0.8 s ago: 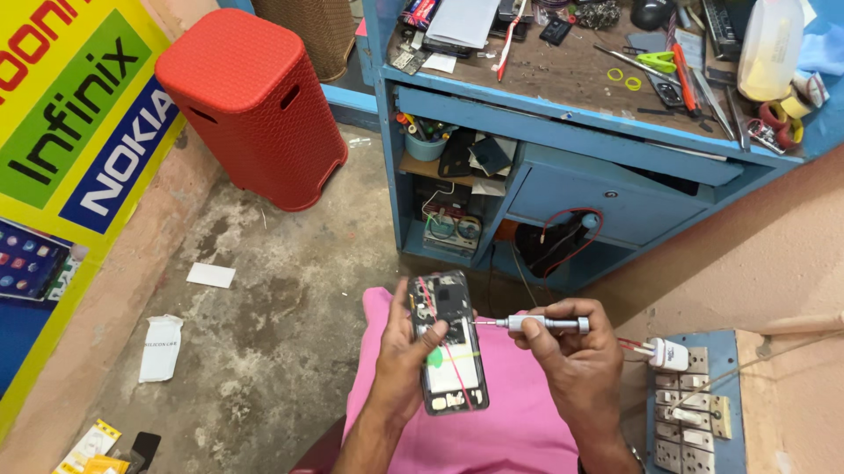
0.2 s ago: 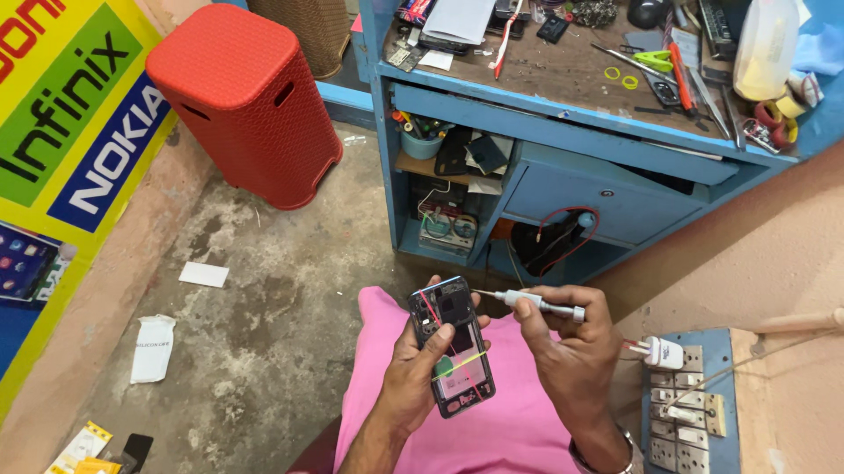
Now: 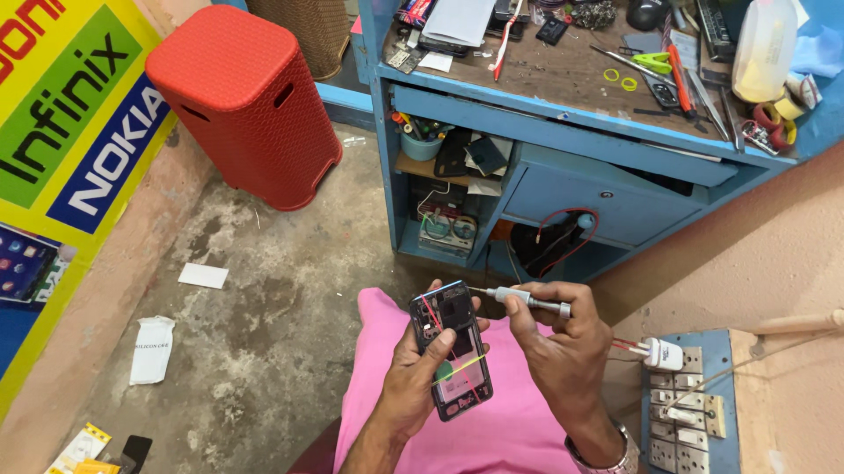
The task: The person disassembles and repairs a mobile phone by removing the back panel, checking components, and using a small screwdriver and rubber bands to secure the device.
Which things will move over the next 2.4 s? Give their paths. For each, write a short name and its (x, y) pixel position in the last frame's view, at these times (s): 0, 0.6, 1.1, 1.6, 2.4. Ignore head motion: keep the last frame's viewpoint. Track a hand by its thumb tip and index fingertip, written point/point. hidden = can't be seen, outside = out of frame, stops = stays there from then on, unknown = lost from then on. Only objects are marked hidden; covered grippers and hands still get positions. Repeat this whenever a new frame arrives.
opened black phone with rubber bands: (451, 350) (445, 346) (438, 342) stops
small silver screwdriver: (520, 298) (506, 299) stops
right hand: (513, 301)/(536, 290) (494, 304)/(517, 290) (488, 302)/(495, 283) (492, 296)/(495, 278) (486, 297)/(490, 283)

